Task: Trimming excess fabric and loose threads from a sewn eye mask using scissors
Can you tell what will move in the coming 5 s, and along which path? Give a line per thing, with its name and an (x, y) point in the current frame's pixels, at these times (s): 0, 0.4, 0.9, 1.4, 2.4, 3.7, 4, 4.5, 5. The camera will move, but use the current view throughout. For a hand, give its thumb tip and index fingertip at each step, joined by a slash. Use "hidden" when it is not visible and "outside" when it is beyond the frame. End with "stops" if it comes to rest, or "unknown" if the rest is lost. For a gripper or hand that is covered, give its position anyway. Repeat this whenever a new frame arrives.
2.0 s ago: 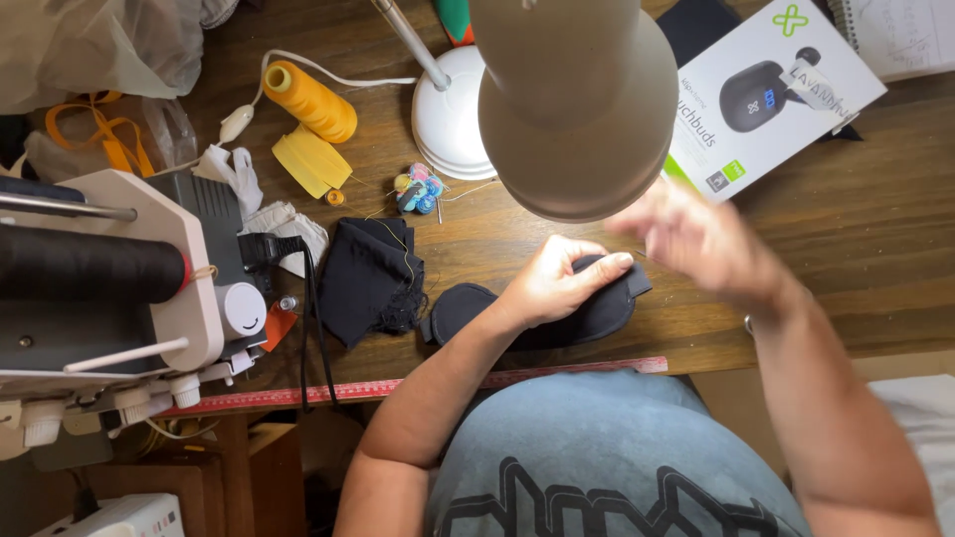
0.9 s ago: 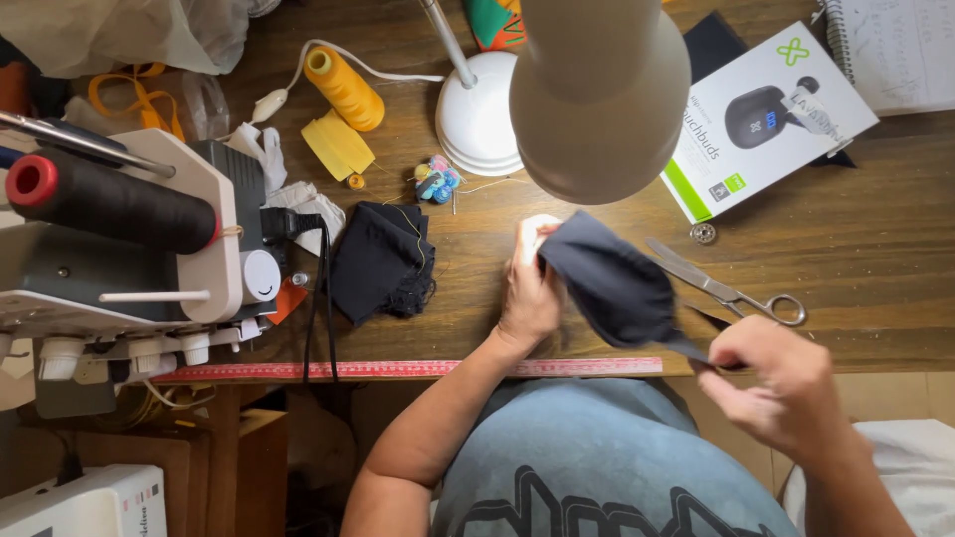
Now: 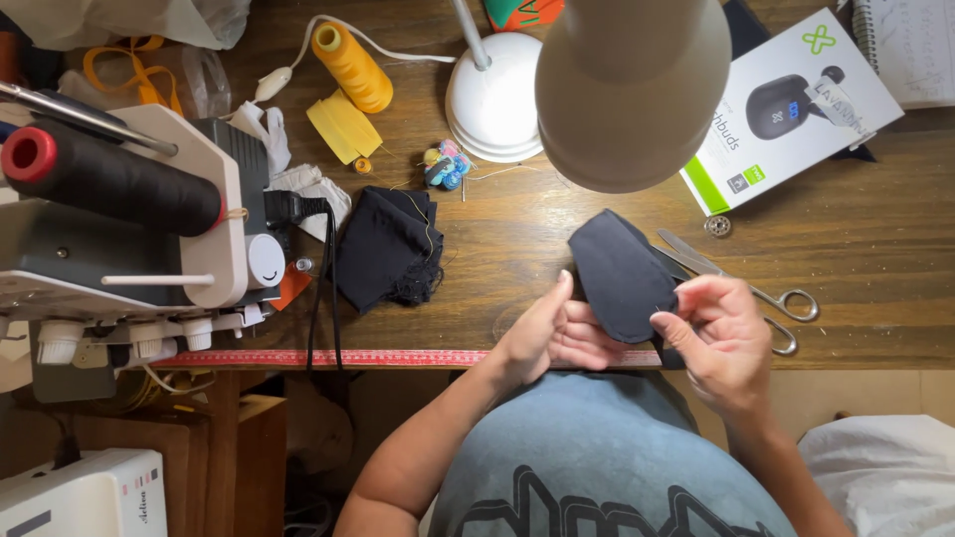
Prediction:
black eye mask with elastic strap: (624, 277) (619, 283) (620, 288) (613, 295) (610, 281) (596, 323) (600, 319) (612, 316) (625, 327)
silver metal scissors: (724, 279) (724, 279) (724, 279) (724, 279) (724, 279) (724, 279) (737, 297) (757, 376) (679, 315)
left hand: (565, 277)/(613, 314) (628, 316)/(630, 282) (621, 327)/(609, 289) (632, 357)/(626, 333) (616, 305)/(616, 282) (614, 272)/(617, 278) (615, 267)/(611, 277) (624, 270)/(621, 277) (637, 285)/(644, 288)
right hand: (659, 318)/(678, 289) (668, 333)/(678, 324) (744, 195)/(750, 197) (685, 111)/(705, 131) (646, 147)/(663, 138) (691, 238)/(698, 231) (760, 331)/(763, 303) (729, 427)/(748, 385) (660, 344)/(693, 297)

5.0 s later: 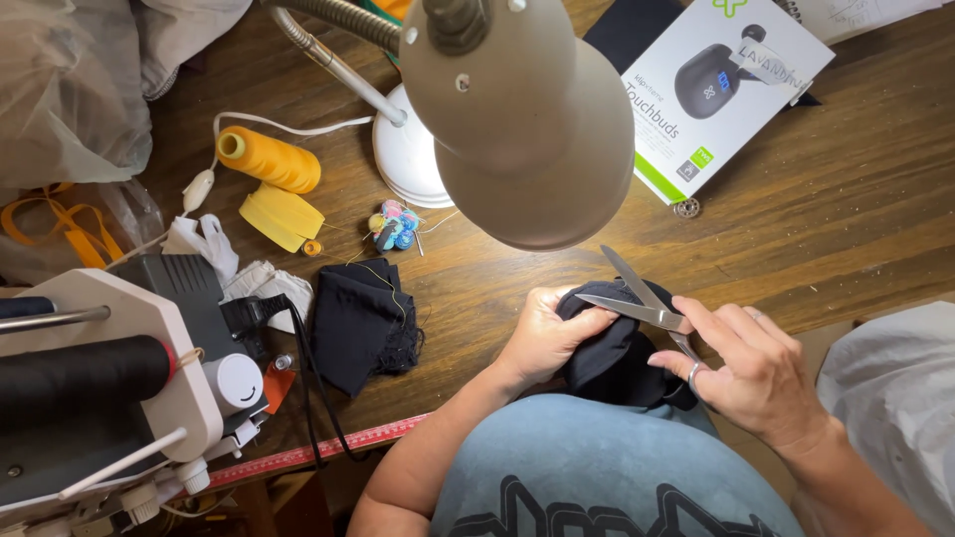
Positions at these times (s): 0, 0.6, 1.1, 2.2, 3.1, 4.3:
black eye mask with elastic strap: (615, 355) (617, 345) (616, 342) (623, 351) (614, 338) (605, 382)
silver metal scissors: (667, 318) (664, 301) (687, 292) (670, 305) (808, 222) (805, 230)
left hand: (615, 309)/(623, 309) (615, 304)/(625, 294) (616, 303)/(615, 307) (622, 305)/(628, 298) (593, 282)/(595, 283) (558, 320)/(567, 314)
right hand: (655, 357)/(675, 303) (656, 327)/(679, 288) (678, 326)/(703, 305) (661, 339)/(693, 318) (818, 269)/(830, 241) (797, 298)/(802, 268)

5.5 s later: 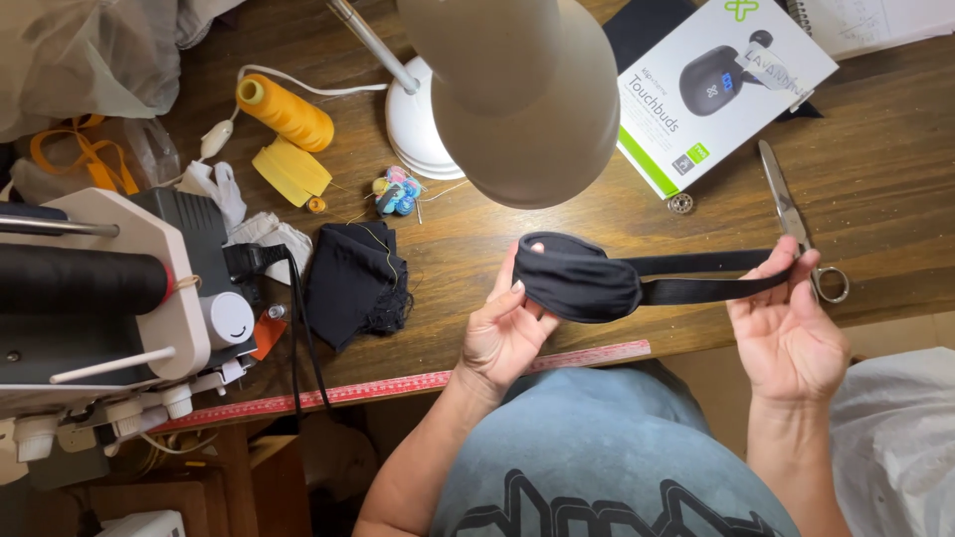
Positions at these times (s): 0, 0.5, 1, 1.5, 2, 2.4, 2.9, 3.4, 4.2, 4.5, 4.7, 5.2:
black eye mask with elastic strap: (582, 280) (568, 276) (543, 282) (559, 303) (567, 329) (568, 332) (569, 331) (568, 328) stops
left hand: (523, 290)/(519, 249) (521, 278)/(499, 249) (556, 298)/(490, 239) (545, 297)/(509, 254) (571, 316)/(569, 309) (573, 323)/(578, 301) (572, 309)/(585, 292) (575, 303)/(589, 287) (567, 292)/(584, 278) (568, 289)/(583, 278) (565, 288)/(578, 281) (558, 275)/(569, 273)
right hand: (797, 291)/(811, 256) (750, 297)/(753, 285) (587, 277)/(581, 268) (606, 298)/(590, 279) (586, 285)/(588, 277) (570, 297)/(575, 285) (574, 289)/(581, 288) (583, 293)/(586, 281) (576, 286)/(589, 280) (573, 284)/(578, 282) (573, 282)/(578, 286) (590, 304)/(604, 274)

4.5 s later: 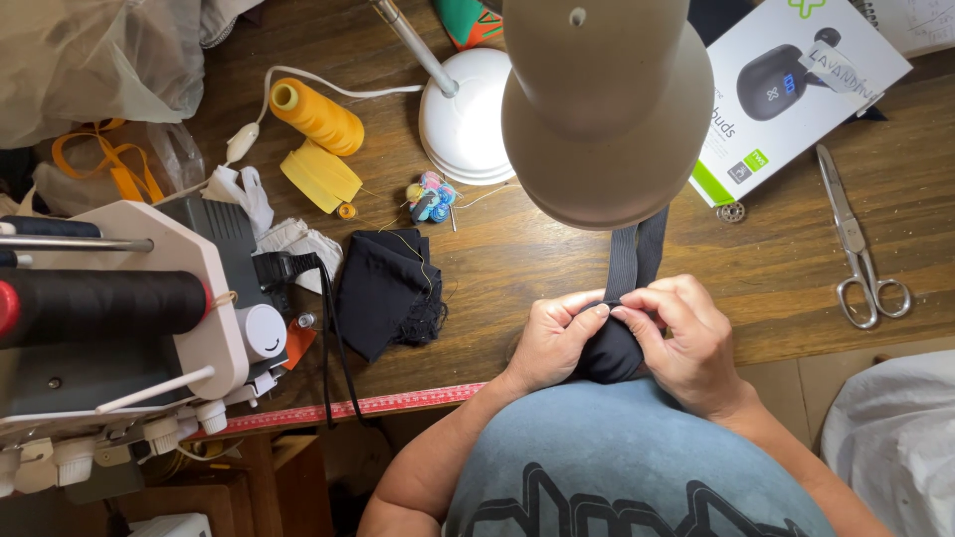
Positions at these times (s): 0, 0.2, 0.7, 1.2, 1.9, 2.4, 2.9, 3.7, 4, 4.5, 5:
black eye mask with elastic strap: (610, 348) (610, 350) (609, 340) (613, 342) (621, 339) (620, 335) (625, 340) (635, 352) stops
silver metal scissors: (852, 239) (852, 239) (852, 239) (852, 239) (852, 239) (852, 239) (852, 239) (852, 239) (852, 239) (842, 275) (820, 380)
left hand: (609, 306)/(625, 294) (607, 305)/(620, 298) (598, 291)/(609, 289) (605, 292)/(610, 278) (615, 292)/(609, 270) (609, 284)/(588, 259) (608, 290)/(592, 278) (628, 303)/(617, 291) (633, 310)/(623, 287) (632, 328)/(626, 290) (636, 325)/(624, 288)
right hand: (618, 304)/(624, 302) (618, 302)/(623, 306) (632, 322)/(647, 291) (632, 315)/(639, 299) (664, 298)/(654, 297) (628, 333)/(635, 300) (649, 333)/(667, 323) (658, 323)/(662, 321) (674, 300)/(672, 300) (837, 332)/(845, 294) (801, 438)/(807, 380)

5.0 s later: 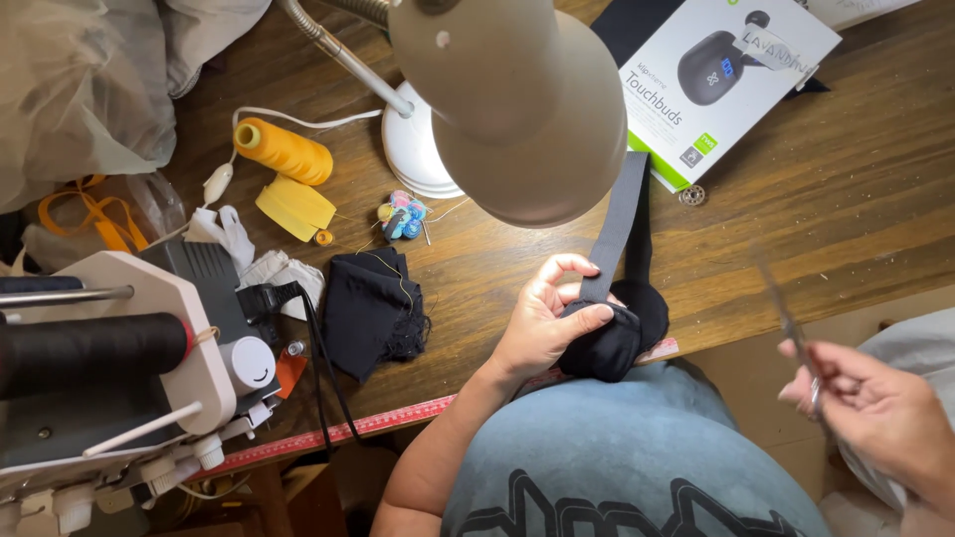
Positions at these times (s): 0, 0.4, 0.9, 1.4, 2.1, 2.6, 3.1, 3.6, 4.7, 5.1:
silver metal scissors: (801, 346) (675, 335) (665, 323) (711, 298) (678, 307) (685, 307) (713, 325) (693, 338) (674, 228) (676, 241)
left hand: (606, 311)/(592, 277) (611, 319)/(588, 285) (613, 317)/(581, 292) (609, 308)/(581, 290) (603, 300)/(588, 284) (600, 302)/(593, 287) (614, 311)/(591, 287) (618, 311)/(583, 292) (632, 310)/(592, 294) (630, 309)/(596, 290)
right hand: (789, 405)/(789, 348) (685, 394)/(692, 347) (672, 372)/(683, 337) (702, 364)/(714, 319) (685, 318)/(714, 307) (731, 300)/(730, 304) (752, 385)/(722, 373) (725, 397)/(708, 383) (637, 290)/(661, 283) (654, 305)/(669, 298)

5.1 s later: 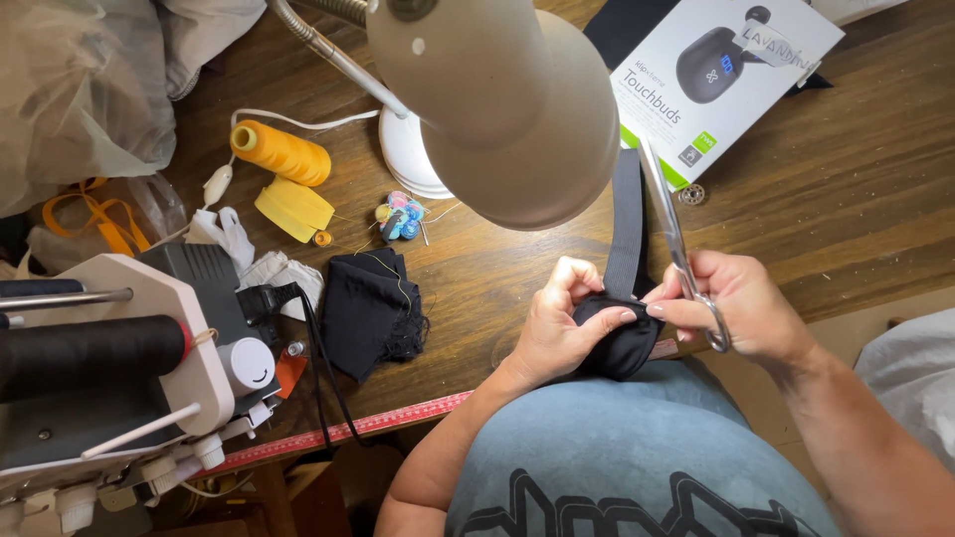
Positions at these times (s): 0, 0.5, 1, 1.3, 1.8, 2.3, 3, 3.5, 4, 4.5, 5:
silver metal scissors: (675, 243) (654, 247) (684, 218) (677, 309) (662, 322) (694, 294) (680, 300) (679, 299) (676, 300) (680, 295) hidden
left hand: (628, 312)/(594, 293) (623, 312)/(594, 291) (615, 304)/(589, 290) (613, 308)/(581, 293) (607, 307)/(573, 299) (610, 303)/(570, 294) (592, 288)/(576, 282) (594, 289)/(576, 286) (592, 289)/(568, 287) (589, 286)/(565, 284) (612, 306)/(585, 259)
right hand: (653, 308)/(668, 301) (645, 304)/(659, 294) (654, 291)/(666, 284) (692, 351)/(679, 322) (686, 349)/(693, 340) (692, 313)/(706, 304) (724, 297)/(709, 299) (729, 294)/(710, 304) (731, 300)/(708, 303) (704, 303)/(709, 304) (838, 511)/(839, 507)

